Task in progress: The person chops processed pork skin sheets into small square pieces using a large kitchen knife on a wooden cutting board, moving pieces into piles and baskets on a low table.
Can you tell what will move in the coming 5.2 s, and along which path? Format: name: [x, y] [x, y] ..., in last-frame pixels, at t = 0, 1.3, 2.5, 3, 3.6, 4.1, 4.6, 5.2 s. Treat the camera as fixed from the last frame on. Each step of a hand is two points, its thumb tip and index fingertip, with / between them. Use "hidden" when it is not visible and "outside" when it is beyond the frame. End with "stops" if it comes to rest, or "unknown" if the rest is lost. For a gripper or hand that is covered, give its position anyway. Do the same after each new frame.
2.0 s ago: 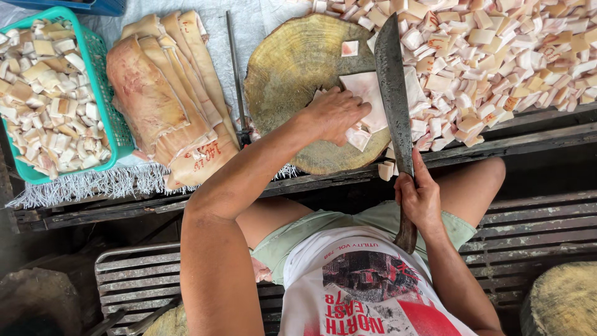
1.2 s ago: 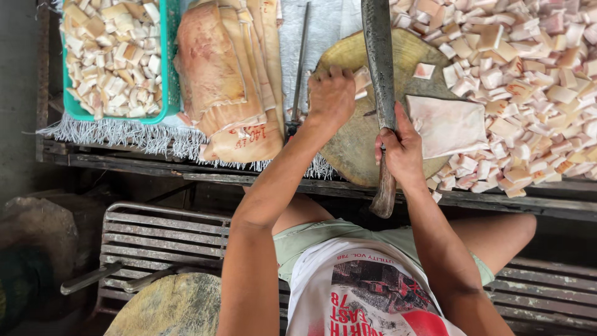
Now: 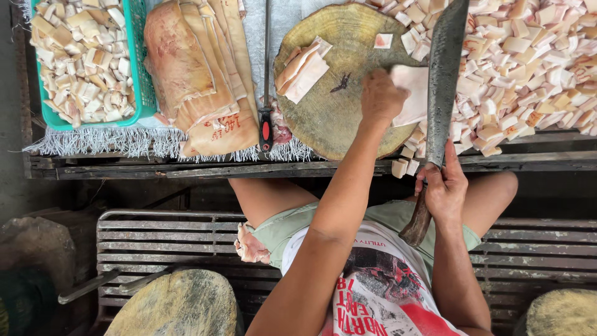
large machete-style knife: [440, 117] [376, 127] [362, 134] [357, 127] [350, 134] [361, 122] [417, 126] [362, 111]
pale pork skin sheet: [416, 93] [351, 126] [348, 132] [351, 127] [347, 129] [364, 117] [370, 113] [362, 84]
left hand: [408, 89]/[387, 74] [342, 122]/[324, 102] [330, 121]/[320, 112] [340, 127]/[321, 121] [330, 123]/[307, 106] [363, 137]/[354, 120] [378, 122]/[336, 88] [366, 92]/[328, 67]
right hand: [430, 167]/[450, 137] [404, 197]/[405, 165] [397, 205]/[394, 173] [391, 202]/[387, 171] [389, 200]/[386, 168] [386, 178]/[388, 146] [418, 183]/[433, 157] [379, 167]/[384, 134]

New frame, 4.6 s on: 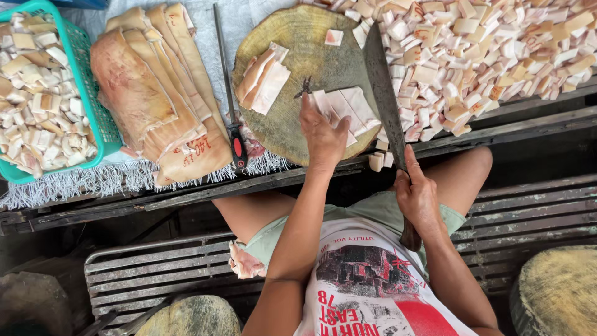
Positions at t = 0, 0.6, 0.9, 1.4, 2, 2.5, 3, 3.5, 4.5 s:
large machete-style knife: [390, 117] [334, 112] [269, 67] [354, 72] [381, 98] [383, 96] [418, 97] [421, 97] [368, 122]
pale pork skin sheet: [341, 112] [330, 84] [255, 68] hidden hidden hidden hidden hidden hidden
pork skin strip: [363, 108] [363, 108] [363, 108] [363, 108] [351, 120] [344, 131] [344, 136] [344, 133] [347, 131]
left hand: [351, 119]/[304, 93] [334, 92]/[293, 73] [268, 68]/[231, 51] [321, 71]/[331, 47] [338, 139]/[336, 117] [324, 154]/[325, 137] [330, 163]/[329, 147] [323, 159]/[332, 145] [318, 135]/[317, 127]
right hand: [401, 173]/[410, 145] [360, 164]/[358, 131] [323, 135]/[312, 103] [372, 124]/[375, 92] [400, 163]/[408, 134] [411, 185]/[412, 160] [418, 187]/[431, 163] [426, 189]/[441, 164] [408, 200]/[408, 170]

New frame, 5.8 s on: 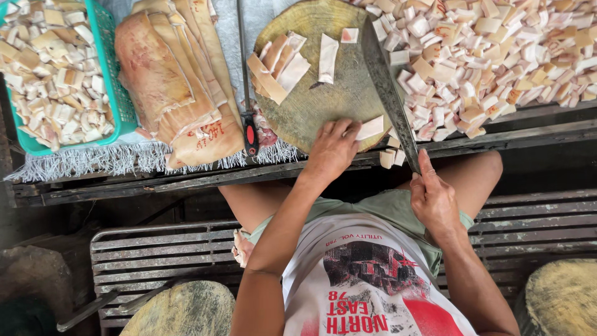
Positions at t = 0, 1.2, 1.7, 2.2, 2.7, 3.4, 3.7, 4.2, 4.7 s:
large machete-style knife: [393, 107] [410, 103] [386, 125] [411, 99] [405, 104] [382, 119] [362, 125] [353, 139] [352, 153]
pork skin strip: [367, 129] [355, 134] [351, 141] hidden hidden hidden hidden hidden hidden
pork skin strip: [327, 59] [327, 59] [327, 59] [327, 56] [346, 88] [345, 135] [348, 132] [342, 137] [346, 132]
left hand: [357, 147]/[358, 124] [346, 153]/[344, 143] [324, 131]/[321, 124] [330, 70]/[316, 54] [336, 107]/[335, 96] [336, 149]/[334, 138] [340, 149]/[336, 139] [340, 153]/[333, 138] [290, 92]/[258, 82]
right hand: [418, 180]/[426, 151] [430, 199]/[445, 177] [415, 207]/[421, 178] [435, 181]/[441, 151] [426, 177]/[433, 148] [418, 196]/[422, 167] [401, 198]/[400, 169] [398, 207]/[394, 177] [402, 207]/[395, 179]

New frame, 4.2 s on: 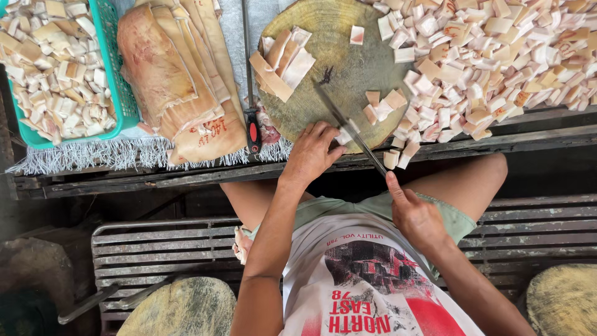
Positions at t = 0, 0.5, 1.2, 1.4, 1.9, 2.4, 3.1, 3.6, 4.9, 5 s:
large machete-style knife: [355, 136] [355, 150] [409, 92] [457, 86] [409, 96] [395, 106] [382, 115] [391, 91] [374, 112] [386, 104]
pork skin strip: [271, 77] [269, 72] [370, 126] [360, 129] [357, 136] [353, 136] [350, 134] hidden hidden hidden
pork skin strip: [298, 69] [298, 69] [298, 69] [298, 69] [298, 69] [298, 69] [298, 69] [300, 61] [365, 124] [364, 121]
left hand: [343, 150]/[336, 135] [292, 88]/[261, 77] [343, 139]/[349, 125] [337, 148]/[339, 130] [351, 146]/[346, 130] [345, 151]/[340, 138] [342, 142]/[335, 129] [300, 90]/[280, 64] [338, 150]/[341, 136] [338, 148]/[341, 137]
right hand: [400, 205]/[396, 175] [405, 205]/[397, 177] [431, 165]/[437, 134] [457, 180]/[476, 157] [432, 184]/[443, 160] [425, 186]/[431, 156] [418, 201]/[421, 171] [419, 160]/[419, 130] [414, 187]/[412, 157] [421, 183]/[422, 151]

